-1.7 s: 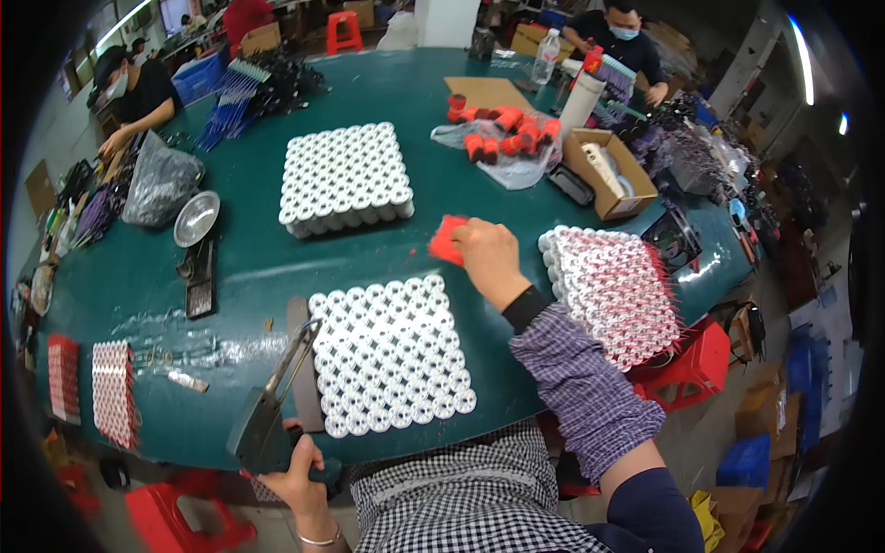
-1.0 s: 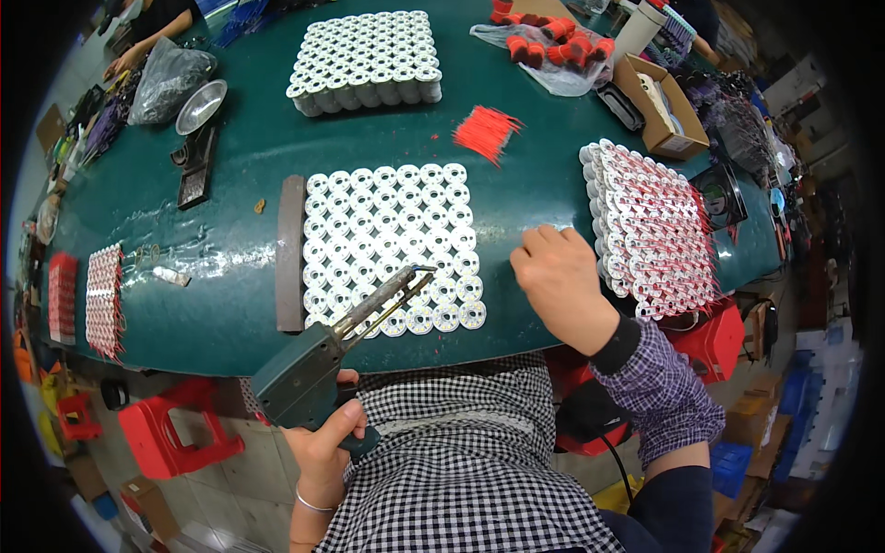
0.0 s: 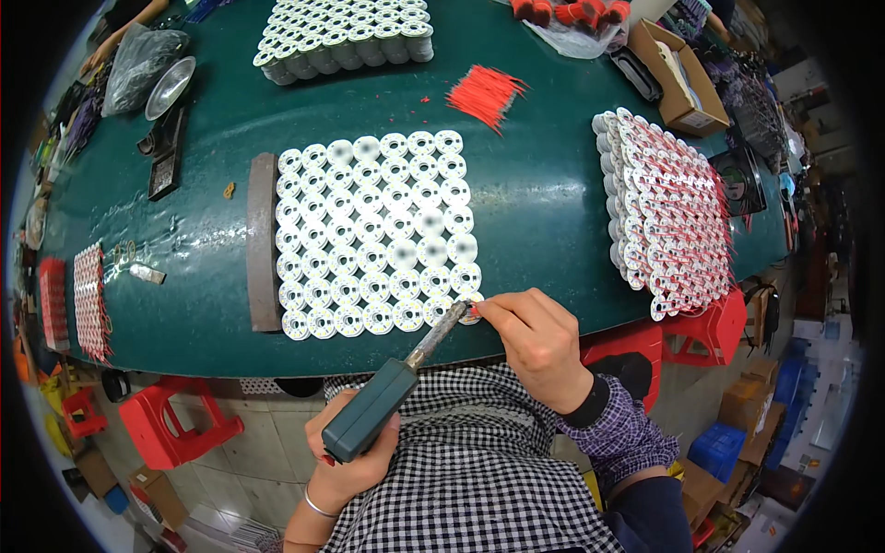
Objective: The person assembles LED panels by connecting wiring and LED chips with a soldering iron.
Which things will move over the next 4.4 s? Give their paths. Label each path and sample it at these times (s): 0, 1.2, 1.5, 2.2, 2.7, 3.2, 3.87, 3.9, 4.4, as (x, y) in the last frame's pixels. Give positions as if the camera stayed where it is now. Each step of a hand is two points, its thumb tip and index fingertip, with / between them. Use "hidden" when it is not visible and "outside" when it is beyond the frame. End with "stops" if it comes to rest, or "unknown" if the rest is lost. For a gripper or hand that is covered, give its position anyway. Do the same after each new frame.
dark green soldering gun: (387, 387) (378, 398) (382, 399) (357, 402) (375, 379) (381, 373) (368, 376) (369, 376) (388, 363)
short red wire: hidden (469, 318) (467, 318) (478, 307) hidden hidden (486, 307) stops
left hand: (393, 420)/(389, 406) (385, 430)/(377, 410) (390, 428)/(382, 413) (377, 433)/(363, 410) (387, 416)/(375, 391) (388, 408)/(379, 391) (384, 415)/(370, 392) (385, 413)/(371, 390) (396, 401)/(388, 385)
right hand: (499, 320)/(489, 306) (489, 327)/(483, 314) (490, 327)/(481, 312) (496, 312)/(489, 299) (490, 298)/(480, 283) (488, 299)/(477, 283) (497, 293)/(487, 276) stops

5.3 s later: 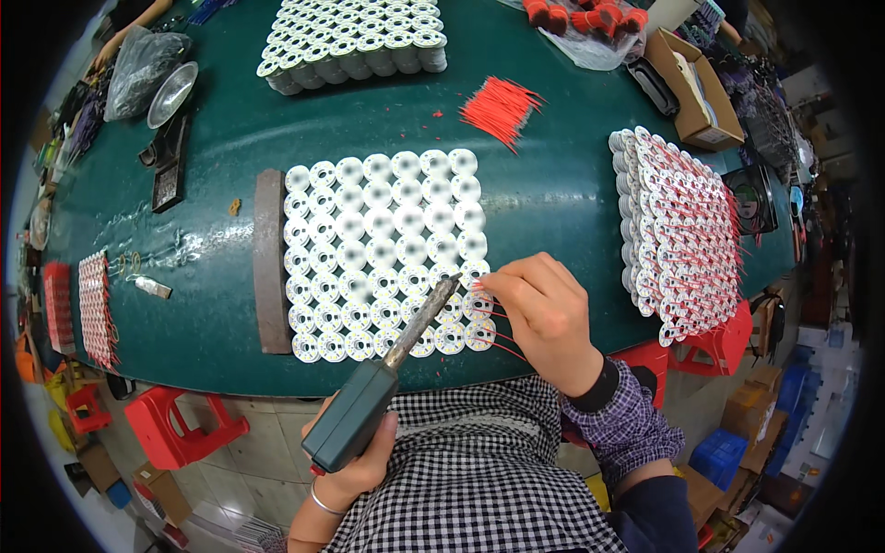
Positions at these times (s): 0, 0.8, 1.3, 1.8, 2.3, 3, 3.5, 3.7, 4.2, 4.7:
dark green soldering gun: (368, 387) (385, 372) (359, 383) (386, 372) (369, 380) (388, 363) (401, 363) (373, 376) (372, 357) (383, 343)
left hand: (390, 420)/(375, 397) (396, 406)/(389, 389) (380, 410)/(365, 388) (392, 402)/(386, 384) (386, 413)/(372, 391) (398, 398)/(386, 379) (407, 400)/(399, 381) (392, 409)/(380, 388) (388, 393)/(371, 368) (393, 382)/(383, 362)
right hand: (502, 295)/(494, 284) (500, 298)/(487, 282) (497, 301)/(488, 288) (499, 303)/(489, 287) (500, 303)/(490, 288) (504, 286)/(497, 273) (503, 287)/(494, 273) (502, 288)/(494, 274) (497, 268)/(490, 254) (493, 268)/(486, 256)

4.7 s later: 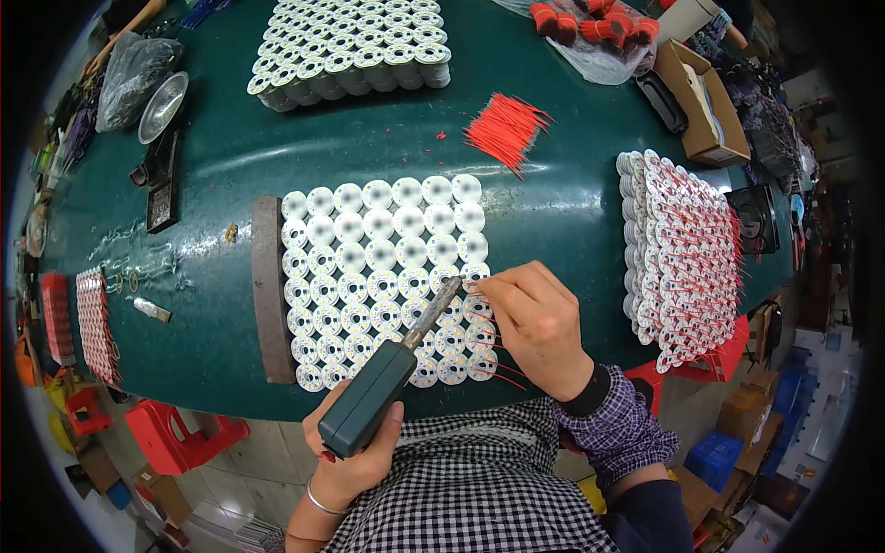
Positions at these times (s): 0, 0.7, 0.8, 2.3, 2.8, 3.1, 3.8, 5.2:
dark green soldering gun: (386, 371) (363, 386) (355, 383) hidden (243, 328) (345, 334) (379, 341) (274, 250)
left hand: (396, 408)/(386, 389) (379, 417)/(369, 401) (372, 421)/(359, 396) (78, 429)/(51, 399) (275, 386)/(226, 332) (365, 383)/(340, 344) (388, 380)/(381, 363) (295, 325)/(277, 312)
right hand: (495, 296)/(489, 286) (489, 302)/(485, 289) (489, 301)/(487, 290) (502, 287)/(496, 278) (495, 267)/(497, 258) (488, 264)/(491, 262) (489, 266)/(493, 265) (469, 160)/(474, 156)

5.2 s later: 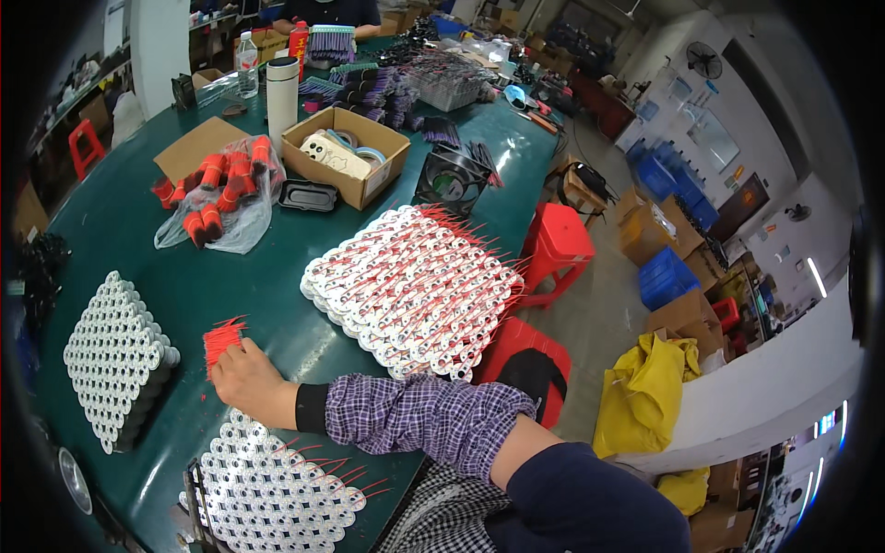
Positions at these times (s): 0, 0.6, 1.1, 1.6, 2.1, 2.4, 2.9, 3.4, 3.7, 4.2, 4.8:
dark green soldering gun: (202, 532) (203, 543) outside outside outside outside (246, 539) (271, 522) (280, 520) (278, 530) (260, 539)
short red wire: hidden hidden hidden hidden hidden hidden (271, 427) (282, 439) (284, 443) stops
left hand: outside outside outside outside outside outside outside/(255, 546) (306, 540)/(287, 535) (313, 539)/(297, 536) (312, 546)/(297, 542) outside/(263, 546)
right hand: (234, 384)/(234, 378) (228, 381)/(228, 376) (238, 373)/(239, 372) (243, 369)/(242, 369) (273, 387)/(273, 386) (286, 386)/(287, 375) (285, 417)/(277, 417) (295, 434)/(284, 432) (299, 435)/(286, 434) (302, 437)/(284, 433) (283, 426)/(268, 424)

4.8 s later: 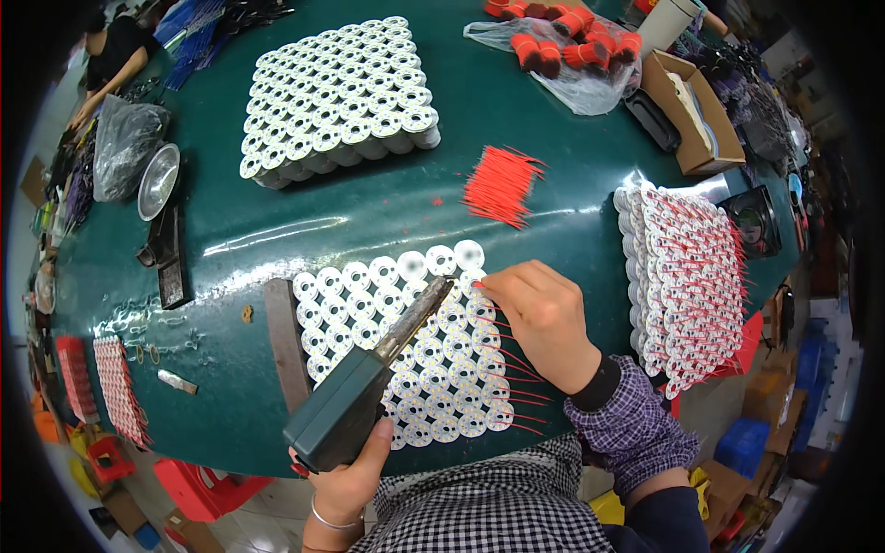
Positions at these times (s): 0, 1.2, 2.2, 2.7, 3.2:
dark green soldering gun: (355, 382) (395, 368) (385, 362) (402, 355) (325, 352)
left hand: (376, 424)/(352, 392) (404, 409)/(394, 397) (404, 409)/(390, 392) (416, 399)/(405, 388) (364, 407)/(329, 354)

